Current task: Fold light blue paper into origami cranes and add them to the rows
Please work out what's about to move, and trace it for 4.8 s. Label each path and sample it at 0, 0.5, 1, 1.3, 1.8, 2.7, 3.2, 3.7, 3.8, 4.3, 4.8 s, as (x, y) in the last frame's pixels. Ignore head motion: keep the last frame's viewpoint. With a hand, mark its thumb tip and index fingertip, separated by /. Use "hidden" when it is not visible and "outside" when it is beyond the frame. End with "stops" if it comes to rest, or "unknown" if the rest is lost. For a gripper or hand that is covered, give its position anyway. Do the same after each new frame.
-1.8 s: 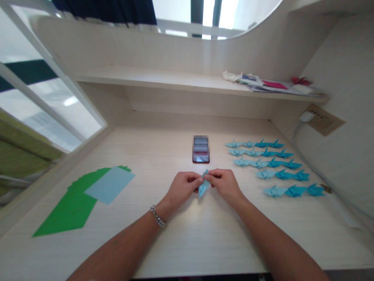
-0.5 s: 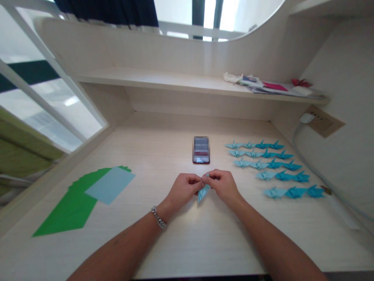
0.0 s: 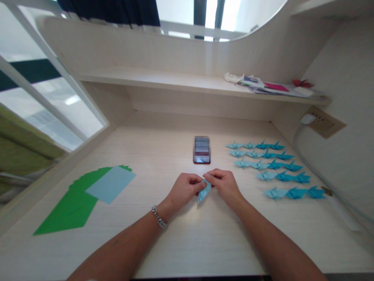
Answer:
light blue folded paper: (204, 190) (204, 189) (202, 182) (203, 180) (204, 179) (208, 176) stops
left hand: (208, 185)/(208, 188) (208, 184)/(208, 186) (205, 177)/(200, 172) (206, 179)/(203, 172) (208, 183)/(206, 173) (208, 182)/(208, 180) (209, 185)/(208, 180) (209, 181)/(209, 184) (210, 181)/(209, 184) (212, 182)/(211, 188) (209, 187)/(207, 179)
right hand: (205, 176)/(204, 178) (207, 176)/(206, 176) (203, 178)/(202, 176) (205, 176)/(203, 174) (205, 177)/(203, 174) (207, 174)/(207, 172) stops

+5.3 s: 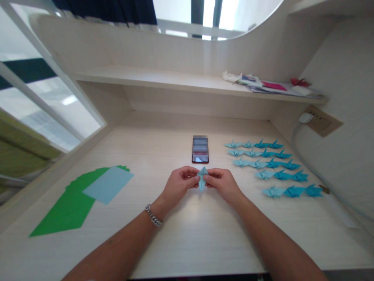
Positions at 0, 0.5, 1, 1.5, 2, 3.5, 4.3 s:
left hand: (202, 179)/(201, 174) (200, 177)/(200, 175) (205, 180)/(202, 176) (208, 186)/(206, 187) (208, 181)/(206, 188) (200, 176)/(200, 169) (197, 174)/(197, 169)
right hand: (204, 178)/(201, 174) (206, 176)/(203, 175) (206, 174)/(209, 165) (202, 179)/(203, 179) (204, 174)/(204, 178) (206, 176)/(205, 170) (203, 176)/(203, 176)

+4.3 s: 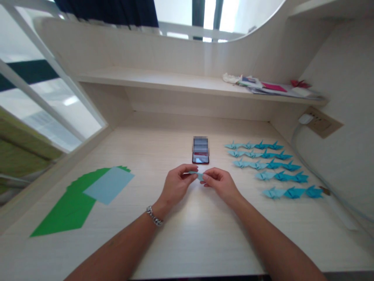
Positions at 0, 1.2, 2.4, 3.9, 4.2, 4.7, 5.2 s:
light blue folded paper: (198, 176) (200, 170) (203, 183) (204, 187) (204, 188) (200, 187) (202, 178)
left hand: (198, 175)/(197, 169) (200, 175)/(200, 171) (203, 177)/(202, 176) (205, 181)/(200, 174) (204, 180)/(197, 174) (202, 176)/(201, 177) (202, 176)/(202, 178)
right hand: (204, 177)/(203, 176) (204, 178)/(202, 173) (204, 176)/(204, 173) (204, 176)/(208, 171) (203, 176)/(207, 169) (199, 180)/(202, 182) (201, 177)/(203, 181)

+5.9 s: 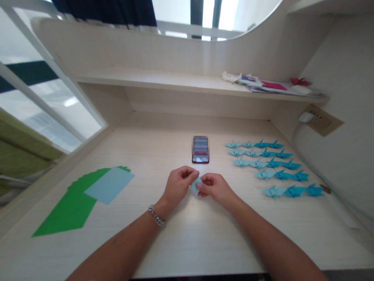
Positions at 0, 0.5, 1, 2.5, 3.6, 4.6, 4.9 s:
light blue folded paper: (197, 185) (202, 171) (202, 171) (202, 178) (203, 173) (202, 175) (202, 177)
left hand: (199, 173)/(198, 176) (202, 176)/(200, 168) (201, 176)/(200, 170) (201, 178)/(197, 175) (201, 175)/(202, 172) (200, 178)/(202, 176) (200, 177)/(199, 175)
right hand: (196, 186)/(198, 185) (204, 174)/(205, 165) (205, 174)/(205, 165) (202, 178)/(208, 174) (204, 174)/(206, 171) (205, 173)/(207, 175) (202, 178)/(208, 175)

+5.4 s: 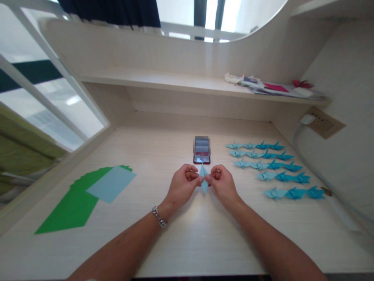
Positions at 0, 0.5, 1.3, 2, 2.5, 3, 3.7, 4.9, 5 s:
left hand: (205, 179)/(197, 172) (203, 176)/(203, 178) (202, 175)/(199, 173) (203, 177)/(202, 172) (202, 177)/(202, 173) (202, 179)/(202, 176) stops
right hand: (205, 176)/(211, 173) (201, 180)/(207, 172) (203, 178)/(205, 173) (205, 176)/(206, 172) (205, 176)/(205, 173) (204, 179)/(204, 176) (205, 180)/(204, 177) (205, 177)/(206, 174) (205, 177)/(207, 173)

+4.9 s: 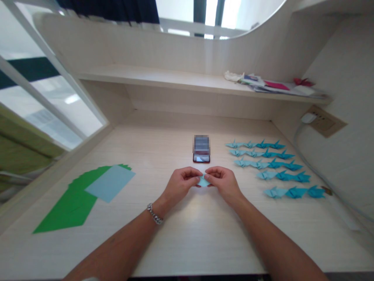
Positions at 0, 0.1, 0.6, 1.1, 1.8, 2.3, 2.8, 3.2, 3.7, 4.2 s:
light blue folded paper: (203, 181) (203, 181) (202, 182) (203, 184) (200, 173) (203, 177) (203, 182) stops
left hand: (202, 179)/(204, 177) (202, 178)/(203, 176) (203, 179)/(199, 176) (203, 181)/(199, 175) (201, 174)/(199, 171) (200, 175)/(200, 169) (203, 179)/(204, 178) (202, 179)/(204, 179) (202, 180)/(202, 176) (202, 179)/(198, 174)

